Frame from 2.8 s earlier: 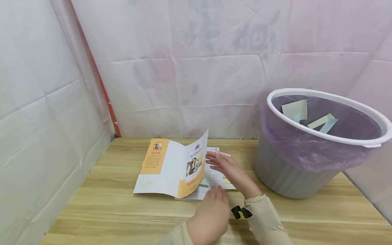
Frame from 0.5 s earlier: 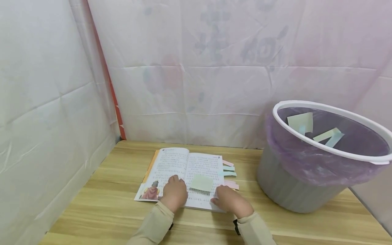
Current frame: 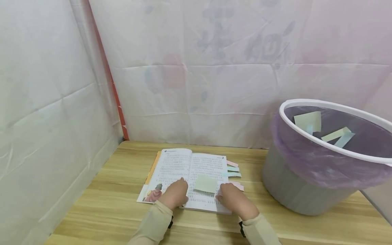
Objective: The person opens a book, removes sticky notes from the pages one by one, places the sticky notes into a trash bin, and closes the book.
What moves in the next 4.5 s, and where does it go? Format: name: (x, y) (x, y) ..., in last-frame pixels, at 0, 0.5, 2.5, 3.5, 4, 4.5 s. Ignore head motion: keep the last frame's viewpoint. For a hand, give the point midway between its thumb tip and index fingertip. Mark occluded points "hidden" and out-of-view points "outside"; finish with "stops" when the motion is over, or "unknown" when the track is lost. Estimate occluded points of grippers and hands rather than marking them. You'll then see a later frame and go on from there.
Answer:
pale green square sticky note: (206, 184) (204, 181) (308, 103) hidden hidden hidden
right hand: (225, 199) (216, 189) (340, 110) (265, 133) (237, 174) (237, 175)

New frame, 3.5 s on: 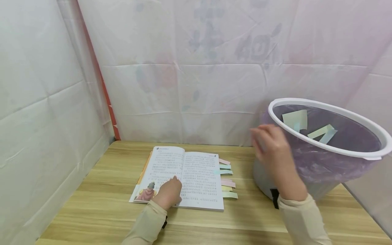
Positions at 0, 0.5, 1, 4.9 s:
right hand: (261, 136) (229, 174) (230, 175) (233, 178)

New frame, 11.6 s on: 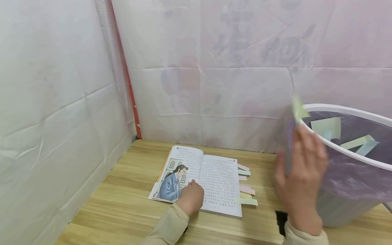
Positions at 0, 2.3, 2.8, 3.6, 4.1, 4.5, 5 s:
pale green sticky strip: (247, 201) (239, 198) (240, 197) (238, 198) (237, 196) (238, 187) (243, 167)
right hand: (296, 142) (250, 201) (252, 201) (251, 201) (250, 198) (252, 190) (258, 176)

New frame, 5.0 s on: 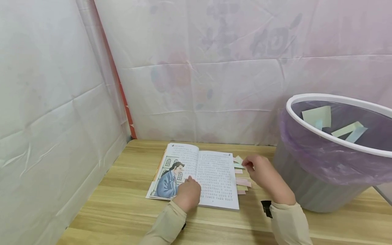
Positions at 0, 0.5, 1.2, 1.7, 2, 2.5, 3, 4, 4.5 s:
pale green sticky strip: (238, 161) (300, 118) (336, 127) hidden hidden hidden hidden hidden hidden
right hand: (253, 169) (300, 136) (338, 143) (286, 144) (246, 156) (241, 171) (245, 171) (240, 164) unknown

